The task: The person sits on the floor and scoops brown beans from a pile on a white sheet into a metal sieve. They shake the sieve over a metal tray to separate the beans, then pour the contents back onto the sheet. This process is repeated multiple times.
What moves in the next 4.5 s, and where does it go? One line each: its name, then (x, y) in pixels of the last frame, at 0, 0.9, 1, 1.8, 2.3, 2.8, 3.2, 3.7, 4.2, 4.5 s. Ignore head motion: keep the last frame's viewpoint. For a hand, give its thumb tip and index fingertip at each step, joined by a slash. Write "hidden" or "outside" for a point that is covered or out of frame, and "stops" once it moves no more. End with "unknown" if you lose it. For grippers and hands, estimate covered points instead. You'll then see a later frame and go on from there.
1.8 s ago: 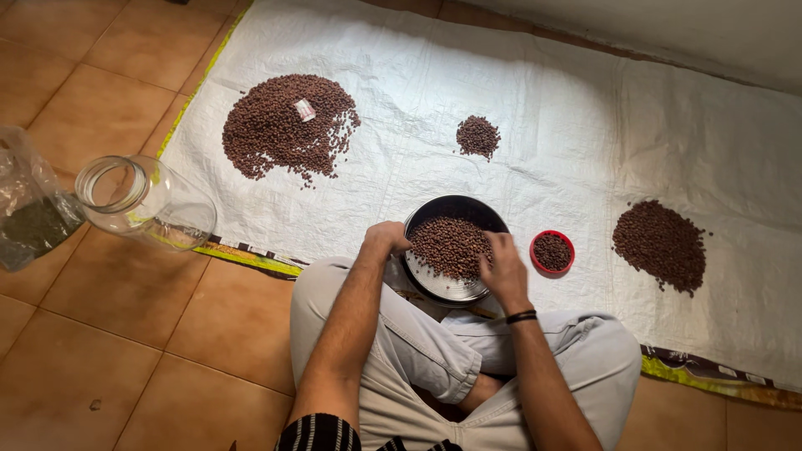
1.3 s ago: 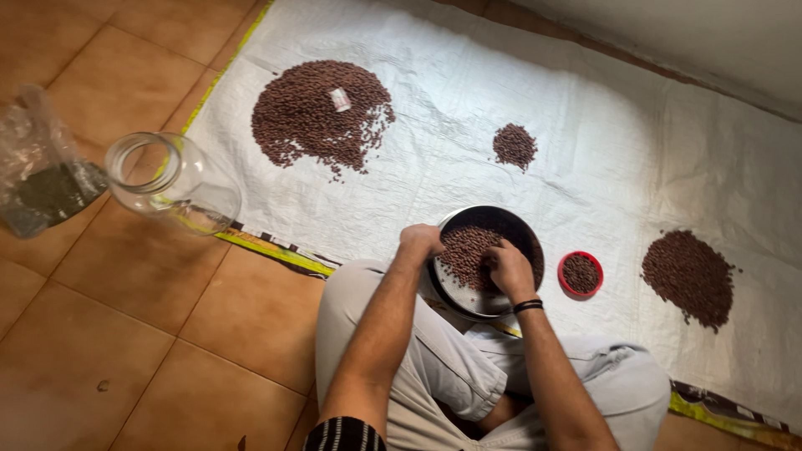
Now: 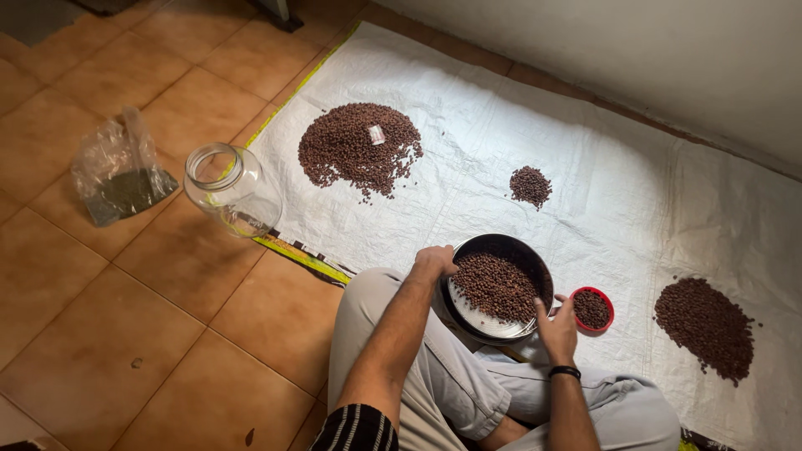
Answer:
round metal sieve: (497, 288) (512, 282) (504, 277) (504, 276) (506, 286) (524, 282) (519, 287) (520, 289) (525, 285) (556, 297)
left hand: (454, 269)/(445, 254) (465, 240)/(470, 232) (454, 228)/(458, 231) (452, 232)/(451, 236) (465, 245)/(457, 250) (477, 248)/(472, 249) (476, 255)/(469, 254) (476, 258)/(468, 254) (478, 257)/(470, 250) (501, 279)/(493, 269)
right hand: (536, 300)/(556, 296) (571, 300)/(557, 287) (561, 303)/(562, 284) (563, 302)/(557, 297) (562, 302)/(556, 289) (578, 302)/(574, 286) (577, 298)/(566, 286) (577, 303)/(567, 288) (579, 305)/(574, 288) (617, 311)/(602, 292)

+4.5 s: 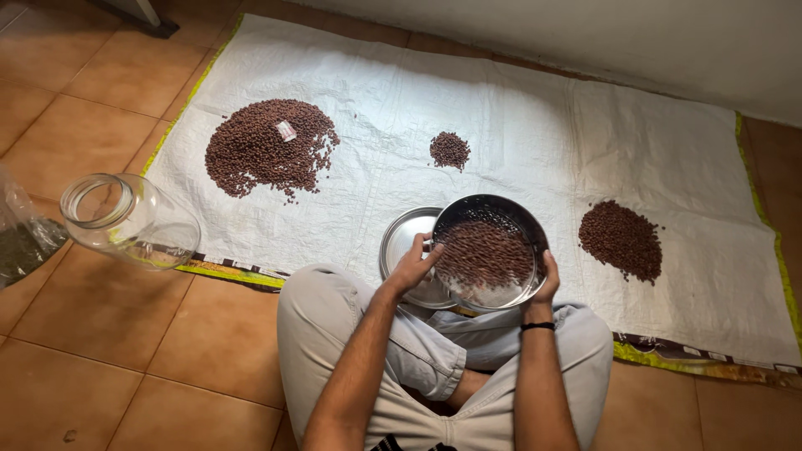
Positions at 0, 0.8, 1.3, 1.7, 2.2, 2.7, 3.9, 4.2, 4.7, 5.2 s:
round metal sieve: (489, 252) (448, 249) (462, 248) (447, 244) (453, 247) (465, 243) (464, 238) stops
left hand: (435, 248)/(428, 239) (396, 225)/(397, 232) (405, 227)/(404, 231) (391, 219)/(391, 227) (404, 226)/(400, 226) (416, 230)/(410, 223) (412, 234)/(407, 222) stops
right hand: (542, 251)/(527, 237) (502, 257)/(503, 247) (520, 254)/(508, 248) (506, 254)/(501, 250) (508, 253)/(504, 245) (526, 252)/(517, 240) (522, 253)/(517, 240) (520, 254)/(516, 239) (522, 254)/(522, 240) (522, 253)/(514, 236)

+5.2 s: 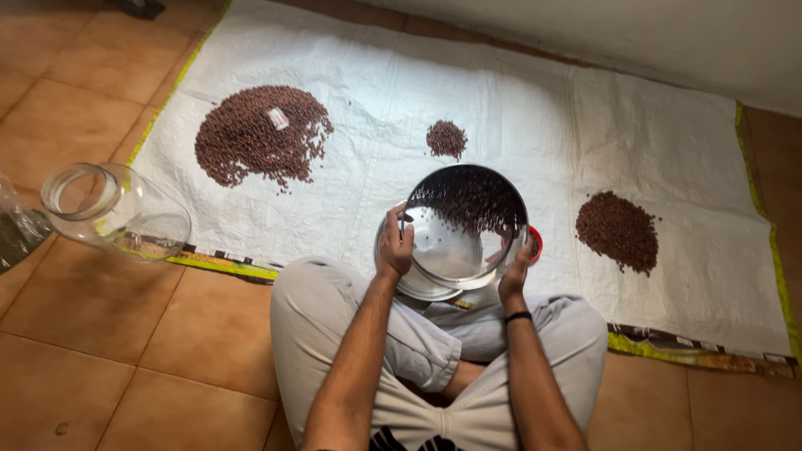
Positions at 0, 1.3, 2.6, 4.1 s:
round metal sieve: (465, 227) (453, 235) (441, 232) (384, 191)
left hand: (407, 228)/(402, 210) (391, 211)/(398, 207) (394, 230)/(382, 223) (356, 229)/(332, 218)
right hand: (520, 246)/(513, 228) (500, 253)/(504, 244) (500, 244)/(496, 235) (474, 263)/(486, 249)

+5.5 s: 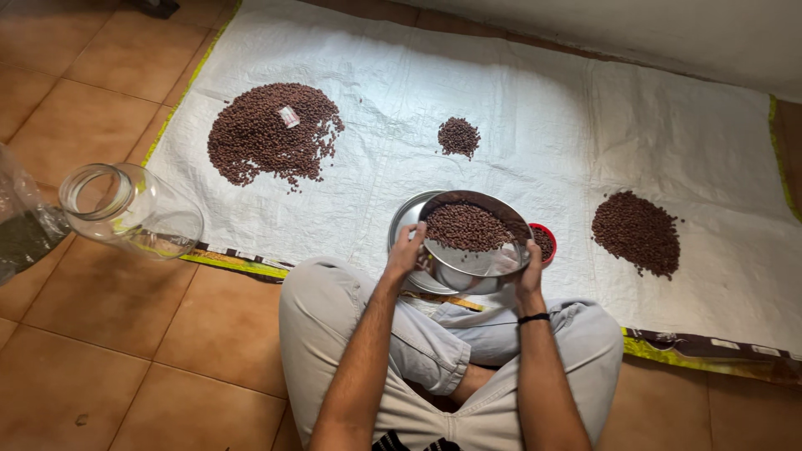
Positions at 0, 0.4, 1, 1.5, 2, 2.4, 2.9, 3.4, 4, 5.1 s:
round metal sieve: (474, 239) (471, 226) (468, 226) (467, 232) (467, 232) (493, 234) (493, 235) (493, 234) (453, 231) (476, 222)
left hand: (419, 225)/(417, 228) (409, 223)/(408, 206) (418, 228)/(414, 211) (417, 229)/(412, 212) (416, 233)/(410, 216) (438, 233)/(430, 224) (409, 217)/(426, 223) (413, 219)/(427, 222) (399, 216)/(403, 216) (413, 227)/(406, 212)
right hand: (529, 241)/(514, 234) (529, 247)/(523, 227) (533, 245)/(523, 231) (530, 245)/(517, 235) (529, 244)/(520, 231) (549, 243)/(533, 230) (547, 242)/(529, 231) (547, 243)/(532, 233) (508, 252)/(502, 245) (526, 249)/(523, 226)

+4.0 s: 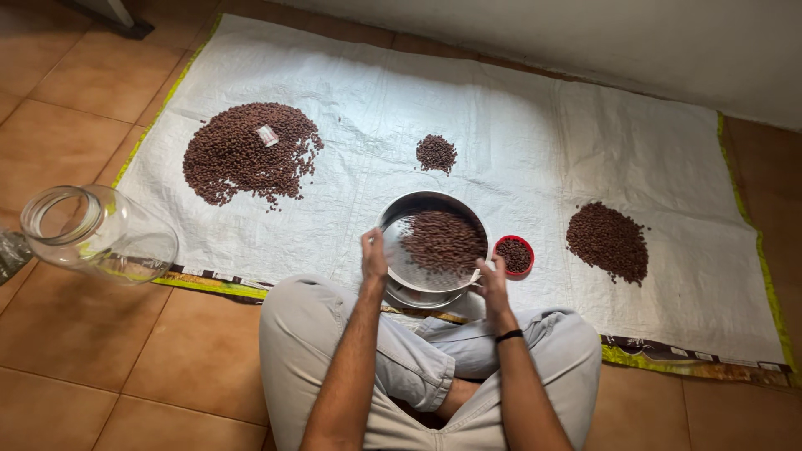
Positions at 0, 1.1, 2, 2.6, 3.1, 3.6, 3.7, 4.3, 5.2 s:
round metal sieve: (434, 243) (456, 234) (449, 233) (456, 234) (473, 243) (475, 242) (463, 243) (429, 242) (430, 242)
left hand: (380, 229)/(384, 229) (394, 240)/(387, 225) (394, 236)/(386, 222) (396, 242)/(388, 223) (421, 248)/(409, 236) (402, 235)/(411, 239) (390, 231)/(400, 233) (374, 227)/(373, 227) (377, 230)/(377, 233)
right hand: (487, 263)/(481, 256) (504, 259)/(501, 237) (503, 256)/(495, 237) (505, 263)/(512, 242) (528, 254)/(516, 242) (522, 256)/(511, 244) (508, 259)/(506, 250) (478, 261)/(483, 252) (482, 261)/(484, 255)

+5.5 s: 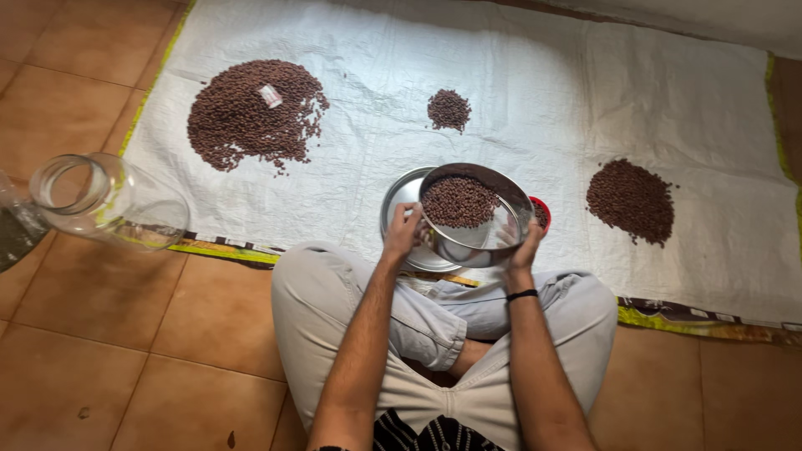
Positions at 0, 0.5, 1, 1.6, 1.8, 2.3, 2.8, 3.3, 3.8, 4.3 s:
round metal sieve: (476, 214) (459, 201) (459, 206) (457, 207) (473, 202) (480, 209) (483, 215) (468, 209) stops
left hand: (416, 208)/(414, 209) (404, 203)/(398, 194) (405, 202)/(396, 196) (405, 199)/(394, 192) (420, 208)/(410, 198) (409, 207)/(421, 207) (414, 208)/(423, 207) (407, 203)/(409, 202) (406, 204)/(400, 199) (411, 201)/(404, 194)
right hand: (534, 220)/(521, 217) (517, 225)/(513, 213) (516, 220)/(509, 212) (513, 220)/(504, 216) (531, 222)/(527, 210) (539, 218)/(522, 209) (537, 218)/(514, 214) (523, 222)/(513, 219) (520, 225)/(513, 212) (523, 222)/(516, 210)

